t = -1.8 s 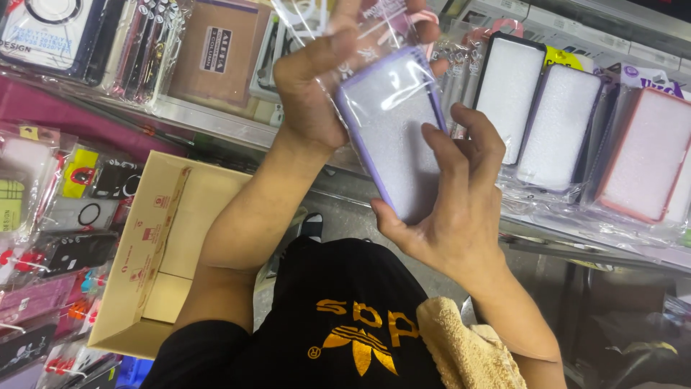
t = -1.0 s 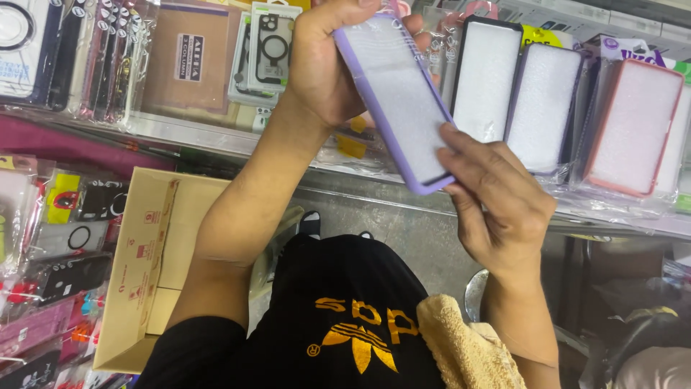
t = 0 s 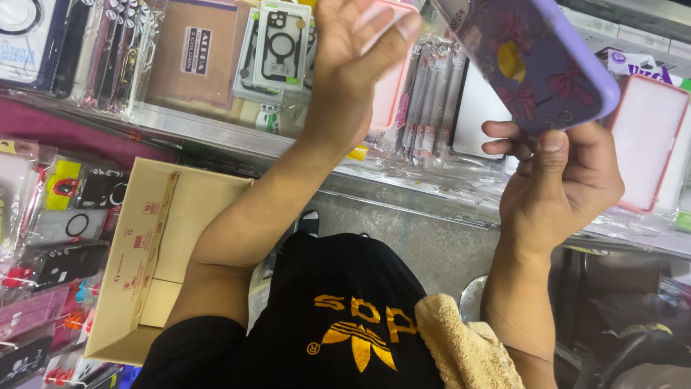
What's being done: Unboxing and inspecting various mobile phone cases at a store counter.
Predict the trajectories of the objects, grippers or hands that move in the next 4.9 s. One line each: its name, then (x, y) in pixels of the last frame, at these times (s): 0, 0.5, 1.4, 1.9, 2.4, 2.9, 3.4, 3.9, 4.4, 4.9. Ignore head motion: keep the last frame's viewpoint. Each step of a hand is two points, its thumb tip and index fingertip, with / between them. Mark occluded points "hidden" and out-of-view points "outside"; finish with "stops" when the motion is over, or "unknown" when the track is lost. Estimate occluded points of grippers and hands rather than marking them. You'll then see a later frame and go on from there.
purple phone case with bows: (529, 52) (528, 66) (490, 65) (490, 58) (468, 67) (375, 93) (376, 107) (383, 109) (401, 76) (419, 90)
clear plastic sleeve with yellow tape: (491, 22) (514, 41) (494, 47) (490, 58) (466, 71) (375, 93) (375, 101) (383, 104) (401, 80) (419, 90)
left hand: (397, 35)/outside (509, 105)/(501, 78) (454, 163)/(453, 158) (433, 192)/(438, 187) (354, 170)/(375, 165) (319, 62)/(418, 41) (349, 105)/(416, 81) (365, 111)/(421, 86) (375, 66)/(423, 55) (382, 113)/(404, 103)
right hand: (561, 132)/(544, 125) (533, 154)/(536, 135) (483, 158)/(499, 157) (472, 145)/(489, 151) (456, 152)/(473, 157) (383, 192)/(396, 187) (371, 206)/(402, 201) (367, 216)/(383, 193) (401, 172)/(414, 169) (446, 179)/(458, 158)

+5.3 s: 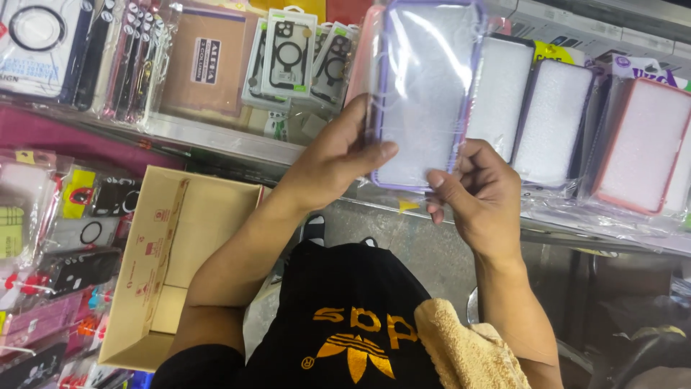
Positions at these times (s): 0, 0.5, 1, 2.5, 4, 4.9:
purple phone case with bows: (428, 95) (483, 98) (486, 98) (472, 88) (483, 89) (483, 84)
clear plastic sleeve with yellow tape: (428, 95) (488, 89) (490, 90) (471, 90) (484, 86) (483, 82)
left hand: (390, 143)/(399, 124) (413, 181)/(416, 118) (413, 177)/(411, 119) (376, 188)/(409, 126) (429, 180)/(424, 180) (438, 167)/(414, 166)
right hand: (433, 173)/(441, 157) (471, 177)/(480, 159) (470, 179)/(480, 156) (473, 176)/(483, 147) (452, 194)/(465, 188) (456, 172)/(528, 154)

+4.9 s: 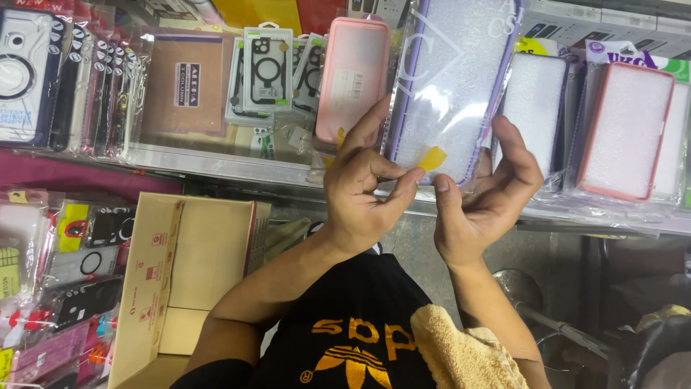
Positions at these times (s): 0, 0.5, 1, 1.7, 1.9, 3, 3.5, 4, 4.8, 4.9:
purple phone case with bows: (453, 86) (445, 83) (432, 85) (458, 99) (452, 97) (406, 100) (413, 102) (389, 101) (390, 131) (381, 140)
clear plastic sleeve with yellow tape: (453, 84) (445, 81) (432, 83) (458, 94) (452, 93) (406, 96) (413, 98) (384, 94) (389, 118) (378, 127)
left hand: (419, 173)/(394, 174) (407, 165)/(389, 164) (393, 169)/(360, 105) (400, 183)/(366, 114) (397, 182)/(363, 117) (398, 147)/(386, 130) (373, 139)/(378, 154) (389, 164)/(378, 99) (332, 94)/(345, 71) (311, 74)/(325, 58)
right hand: (437, 176)/(506, 152) (446, 163)/(476, 136) (431, 170)/(467, 136) (420, 162)/(460, 128) (437, 156)/(460, 132) (414, 175)/(444, 128) (423, 177)/(446, 133) (414, 179)/(434, 172) (421, 188)/(432, 147) (416, 194)/(425, 155)

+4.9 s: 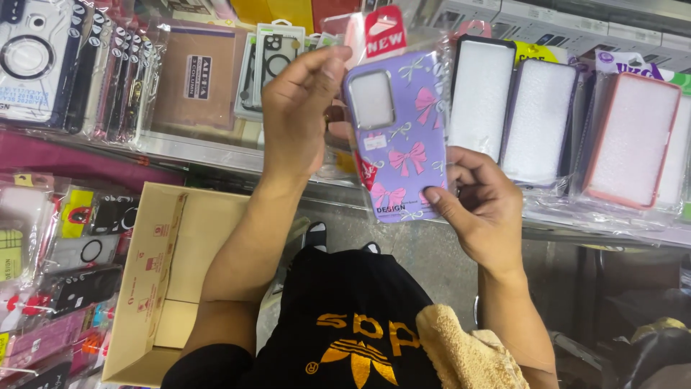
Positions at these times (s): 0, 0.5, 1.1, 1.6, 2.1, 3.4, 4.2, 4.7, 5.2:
purple phone case with bows: (397, 136) (394, 149) (207, 115) (197, 98) (178, 91) (148, 69) (219, 64) stops
clear plastic sleeve with yellow tape: (395, 123) (394, 133) (208, 106) (200, 90) (179, 84) (150, 62) (221, 56) stops
pink phone case with bows: (356, 38) (356, 38) (356, 38) (356, 38) (356, 38) (356, 38) (356, 38) (356, 38) (388, 70)
white foam insert with barcode: (372, 67) (372, 67) (372, 67) (372, 67) (372, 67) (372, 67) (372, 67) (372, 67) (386, 73)
left hand: (335, 67)/(348, 52) (314, 63)/(337, 52) (180, 174)/(173, 145) (175, 148)/(165, 136) (185, 150)/(176, 133) (162, 140)/(154, 128) (266, 115)/(263, 105) (374, 82)/(352, 62) (370, 101)/(356, 62)
right hand: (428, 192)/(440, 154) (423, 203)/(452, 130) (233, 165)/(240, 123) (210, 139)/(231, 91) (216, 149)/(217, 98) (196, 145)/(201, 93) (375, 173)/(373, 155) (463, 125)/(468, 77) (416, 109)/(433, 60)

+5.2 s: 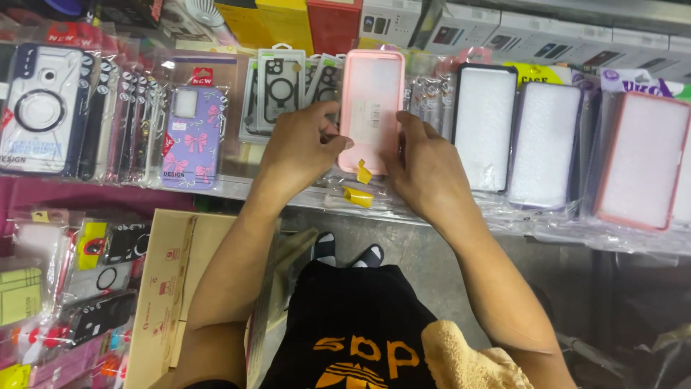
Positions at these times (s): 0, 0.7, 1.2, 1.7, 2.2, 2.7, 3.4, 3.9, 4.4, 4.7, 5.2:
pink phone case with bows: (371, 112) (486, 87) (496, 84) (427, 87) (432, 92) (436, 95) (422, 105) (432, 107) (430, 108) (429, 108) (405, 122)
white foam insert with barcode: (373, 112) (486, 87) (496, 84) (429, 87) (434, 90) (442, 91) (561, 68) (595, 79) (654, 97) (492, 115) (468, 128)
left hand: (349, 142)/(341, 108) (377, 130)/(366, 108) (371, 124)/(361, 97) (380, 67)/(451, 74) (385, 78)/(443, 90) (405, 80)/(458, 92) (383, 83)/(447, 101) (410, 129)/(435, 98) (386, 101)/(459, 105) (385, 99)/(434, 115) (373, 102)/(421, 113)
right hand: (386, 153)/(403, 115) (465, 141)/(477, 131) (473, 137)/(480, 133) (422, 151)/(463, 100) (408, 178)/(421, 143) (413, 177)/(432, 147) (601, 101)/(609, 87) (671, 138)/(637, 130) (658, 161)/(648, 134) (505, 178)/(500, 171) (458, 194)/(460, 196)

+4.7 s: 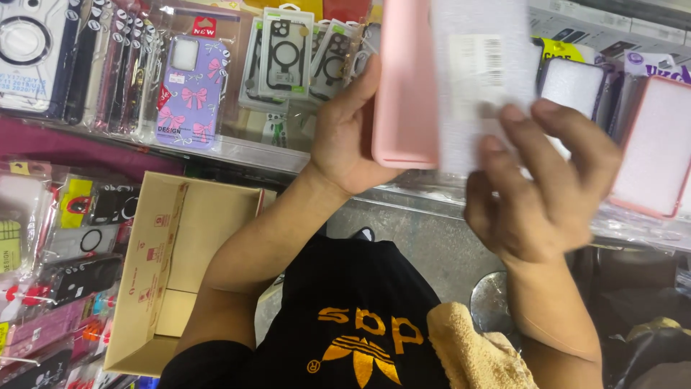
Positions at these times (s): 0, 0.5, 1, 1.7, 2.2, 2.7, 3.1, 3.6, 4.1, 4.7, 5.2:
pink phone case with bows: (416, 78) (390, 95) (433, 85) (436, 90) (463, 70) (507, 89) (453, 72) (515, 84) (491, 89) (477, 94) (530, 81)
white foam insert with barcode: (484, 78) (454, 94) (435, 82) (449, 84) hidden hidden hidden hidden hidden hidden hidden
left hand: (367, 66)/(421, 81) (354, 71)/(406, 80) (368, 80)/(451, 80) (414, 117)/(451, 93) (421, 104)/(396, 18) (444, 150)/(444, 52) (423, 84)/(425, 68) (346, 153)/(345, 123) (332, 142)/(337, 141) (338, 141)/(331, 135) (335, 155)/(331, 141)
right hand: (500, 142)/(495, 135) (451, 163)/(453, 165) (418, 177)/(411, 152) (384, 194)/(436, 148) (480, 121)/(494, 85) (499, 125)/(467, 91) (471, 124)/(477, 82) (532, 124)/(538, 111) (524, 134)/(530, 119) (501, 148)/(504, 139) (559, 122)/(571, 96)

